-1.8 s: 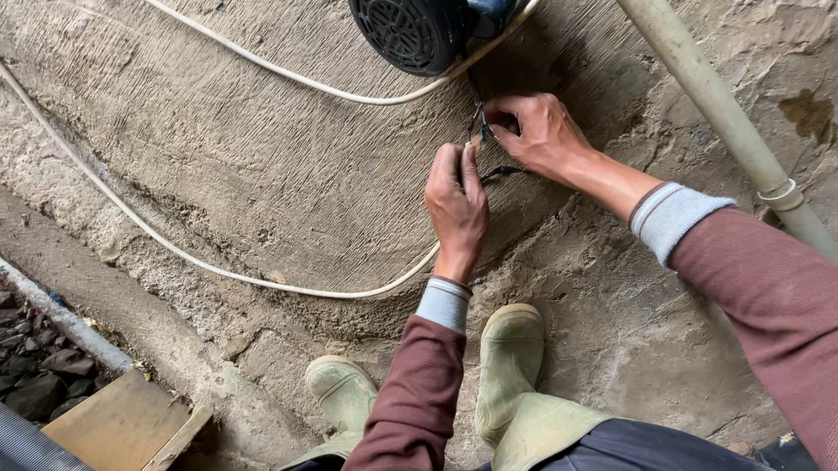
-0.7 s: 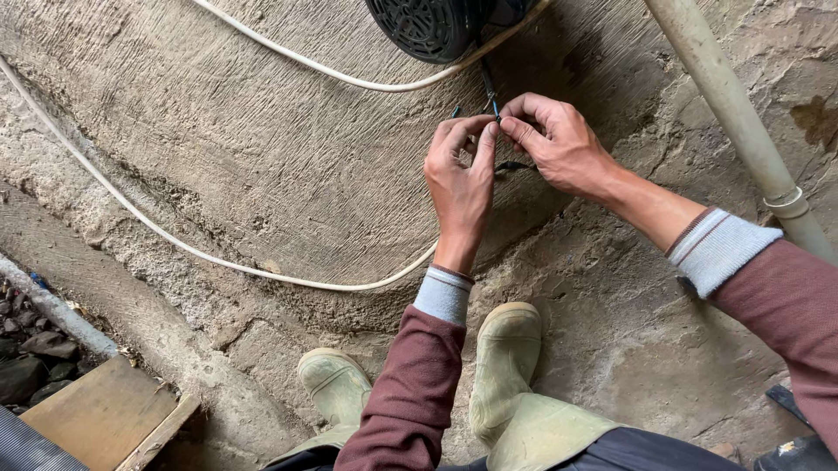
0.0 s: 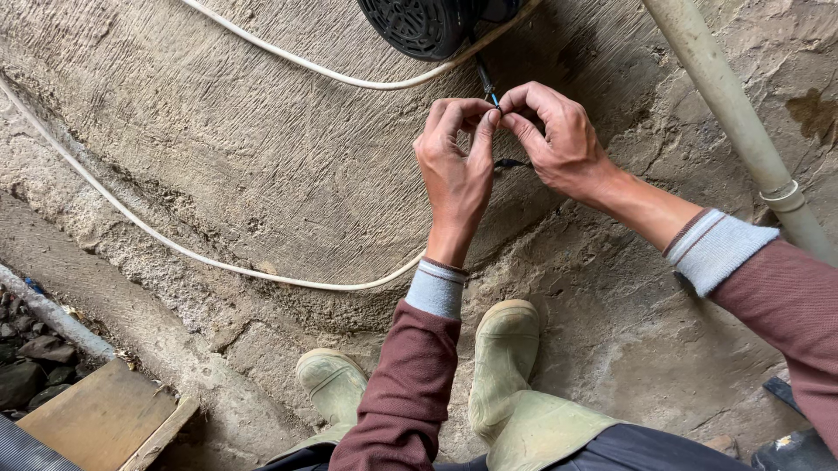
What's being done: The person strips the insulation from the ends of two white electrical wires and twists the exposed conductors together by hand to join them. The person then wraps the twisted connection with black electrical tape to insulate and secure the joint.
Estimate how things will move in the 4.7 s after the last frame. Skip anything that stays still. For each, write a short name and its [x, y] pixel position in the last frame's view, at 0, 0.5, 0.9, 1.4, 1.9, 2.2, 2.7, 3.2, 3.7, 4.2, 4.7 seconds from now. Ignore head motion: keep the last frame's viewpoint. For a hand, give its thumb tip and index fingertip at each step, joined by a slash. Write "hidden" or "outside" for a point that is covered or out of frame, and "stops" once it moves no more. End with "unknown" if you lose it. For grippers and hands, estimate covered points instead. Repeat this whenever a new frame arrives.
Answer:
white electrical cable: [249, 272] [250, 272] [251, 269] [257, 268] [258, 270] [259, 272] [266, 270] [273, 257] stops
left hand: [494, 111]/[492, 112] [488, 115]/[486, 121] [485, 116]/[483, 117] [494, 124]/[488, 117] [495, 124]/[490, 114] [494, 115]/[486, 100] [508, 106]/[505, 98] [504, 94]/[499, 96] [508, 105]/[501, 93] [505, 105]/[501, 94] [501, 103]/[497, 96]
right hand: [505, 113]/[504, 111] [497, 123]/[504, 118] [498, 120]/[498, 121] [500, 124]/[499, 120] [503, 122]/[498, 122] [509, 108]/[511, 102] [520, 89]/[527, 101] [521, 88]/[518, 79] [529, 93]/[536, 96] [525, 95]/[529, 94] [522, 90]/[527, 94]

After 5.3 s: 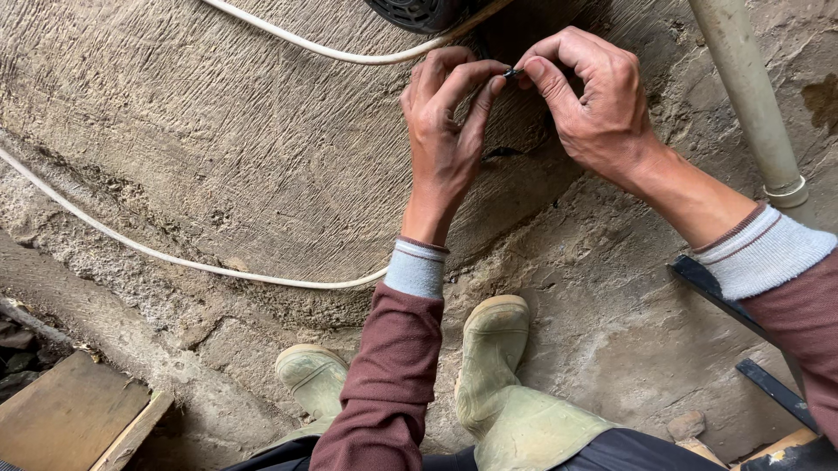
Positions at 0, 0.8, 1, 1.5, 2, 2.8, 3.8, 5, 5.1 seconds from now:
left hand: [508, 86]/[503, 69] [470, 116]/[467, 97] [468, 112]/[467, 92] [468, 102]/[475, 90] [476, 104]/[480, 96] [483, 105]/[483, 96] stops
right hand: [529, 60]/[526, 71] [478, 100]/[482, 83] [482, 103]/[487, 82] [486, 103]/[493, 93] [489, 99]/[495, 93] [498, 88]/[489, 92] [497, 102]/[507, 95] stops

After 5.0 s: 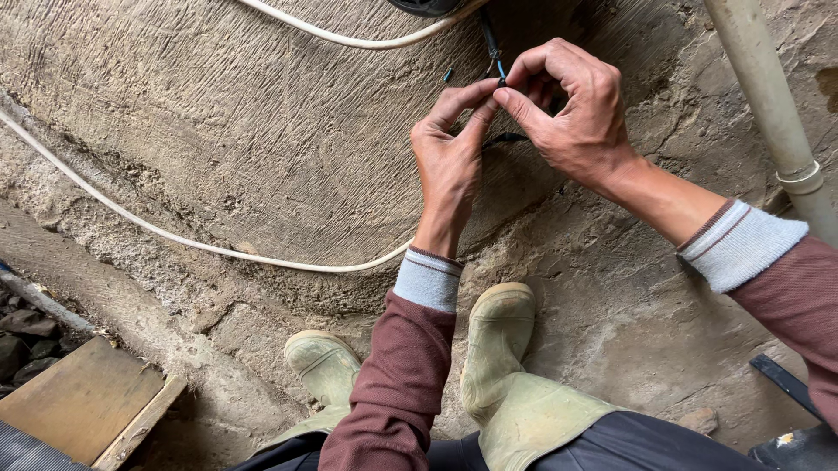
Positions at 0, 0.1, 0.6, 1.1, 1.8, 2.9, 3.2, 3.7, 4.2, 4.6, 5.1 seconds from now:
left hand: [497, 102]/[497, 85] [496, 103]/[496, 86] [505, 113]/[500, 94] [484, 113]/[481, 93] [491, 126]/[480, 95] [497, 128]/[487, 101] [501, 126]/[495, 101] [498, 100]/[506, 98] [497, 102]/[507, 109] [484, 94]/[490, 78] [489, 89]/[494, 73]
right hand: [499, 92]/[518, 86] [500, 92]/[515, 85] [507, 82]/[517, 75] [514, 84]/[508, 76] [511, 85]/[501, 82] [510, 80]/[501, 89] [514, 71]/[505, 82] [496, 73]/[494, 79] [491, 75]/[488, 79] [513, 66]/[504, 68] [520, 68]/[509, 75]

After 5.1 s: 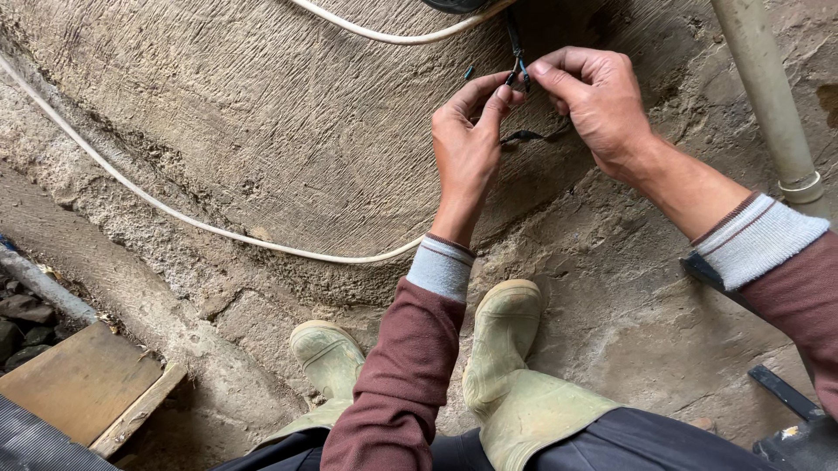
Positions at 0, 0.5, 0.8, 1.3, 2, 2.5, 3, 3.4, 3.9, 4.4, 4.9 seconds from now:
right hand: [537, 68]/[526, 75] [528, 75]/[526, 82] [534, 70]/[528, 83] [547, 71]/[547, 64] [522, 81]/[522, 83] [519, 82]/[520, 81] [546, 87]/[531, 87] [523, 82]/[522, 87] [522, 80]/[516, 85] [514, 102]/[526, 82] [509, 106]/[529, 72]

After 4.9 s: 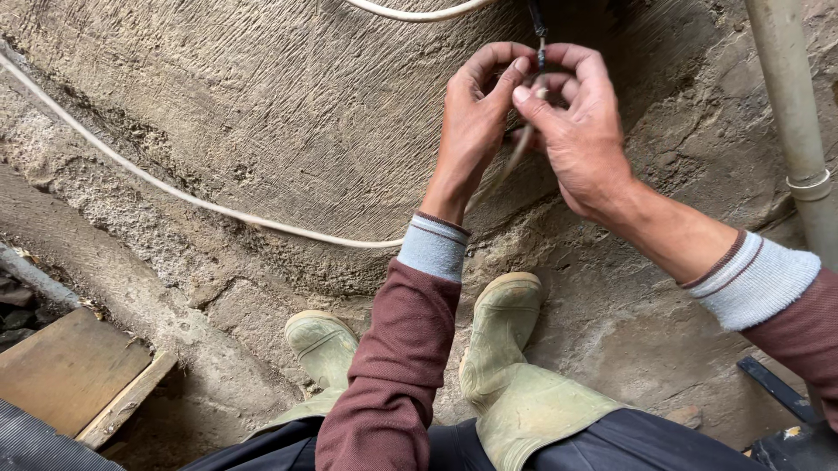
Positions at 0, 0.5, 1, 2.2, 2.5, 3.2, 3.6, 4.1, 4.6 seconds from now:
left hand: [524, 61]/[535, 53] [536, 63]/[549, 54] [544, 70]/[544, 68] [534, 69]/[547, 75] [505, 66]/[532, 68] [528, 51]/[541, 46] [537, 63]/[542, 63] [539, 53]/[552, 67] [543, 56]/[533, 71]
right hand: [523, 93]/[545, 56] [571, 55]/[561, 53] [562, 60]/[550, 60] [547, 74]/[550, 60] [561, 66]/[560, 63] [553, 59]/[552, 58] [558, 54]/[553, 61] [556, 54]/[553, 60] [560, 59]/[550, 66]

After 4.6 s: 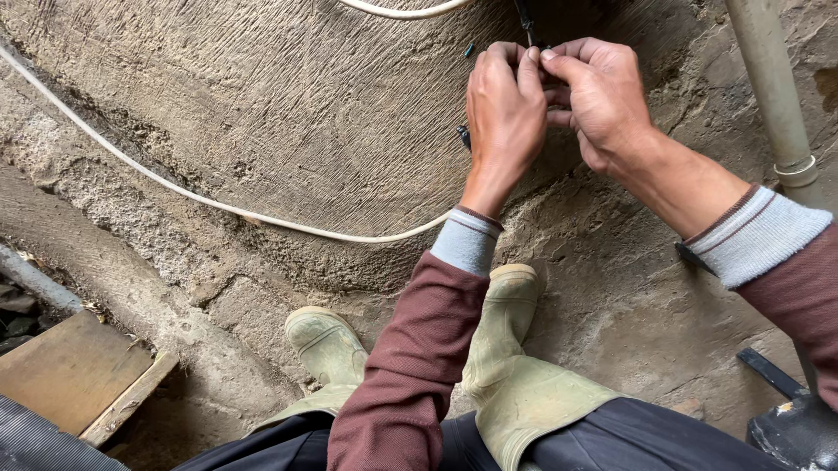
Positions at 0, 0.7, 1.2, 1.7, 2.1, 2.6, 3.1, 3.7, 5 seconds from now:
black pump power lead with blue and brown wires: [526, 22] [520, 23] [519, 19] [503, 20] [506, 20] [515, 26] stops
left hand: [533, 51]/[524, 66] [515, 56]/[528, 53] [513, 54]/[519, 64] [487, 54]/[490, 69] [480, 52]/[495, 72] [465, 61]/[479, 61] [513, 48]/[520, 37] [511, 68]/[513, 47] [454, 102]/[453, 75]
right hand: [550, 53]/[540, 60] [536, 61]/[526, 72] [534, 58]/[530, 61] [506, 61]/[509, 56] [520, 50]/[528, 53] [520, 57]/[529, 61] [533, 44]/[529, 56] [529, 57]/[531, 64] [514, 83]/[530, 67]

